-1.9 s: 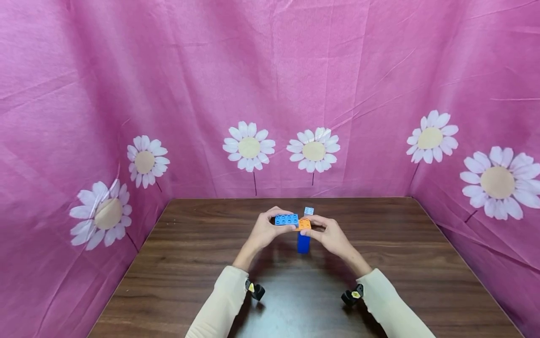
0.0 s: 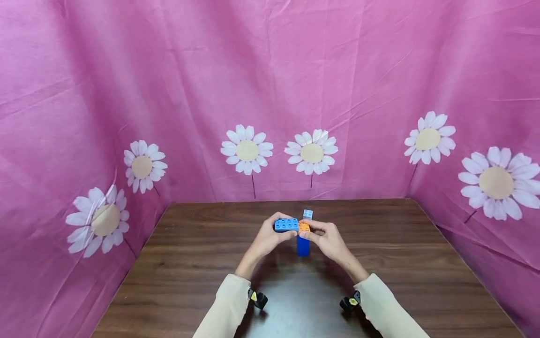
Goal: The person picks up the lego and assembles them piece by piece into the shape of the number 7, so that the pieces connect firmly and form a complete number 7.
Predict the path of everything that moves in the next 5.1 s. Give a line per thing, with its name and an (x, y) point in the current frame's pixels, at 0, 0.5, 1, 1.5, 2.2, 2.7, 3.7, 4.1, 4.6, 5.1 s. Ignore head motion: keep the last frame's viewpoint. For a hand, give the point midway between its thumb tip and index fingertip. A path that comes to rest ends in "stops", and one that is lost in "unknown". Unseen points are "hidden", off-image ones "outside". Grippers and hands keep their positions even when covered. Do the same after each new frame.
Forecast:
left hand: (300, 227) (297, 228) (290, 225) stops
right hand: (307, 227) (308, 230) (307, 231) (322, 215) (317, 208) (313, 220) (314, 220) (312, 218) (309, 212) (306, 212)

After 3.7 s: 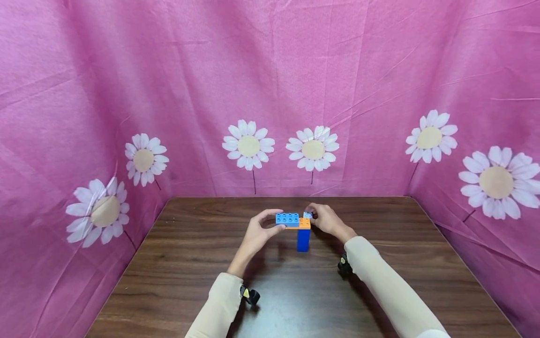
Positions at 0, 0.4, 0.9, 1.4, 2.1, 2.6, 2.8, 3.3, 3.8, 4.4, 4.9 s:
right hand: (314, 217) (312, 214) (310, 208) (307, 208) (308, 215) (307, 218) (306, 220) stops

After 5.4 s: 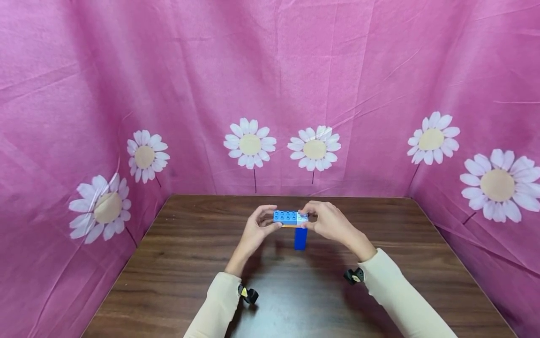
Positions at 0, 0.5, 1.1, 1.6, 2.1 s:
right hand: (307, 223) (309, 224) (307, 237) stops

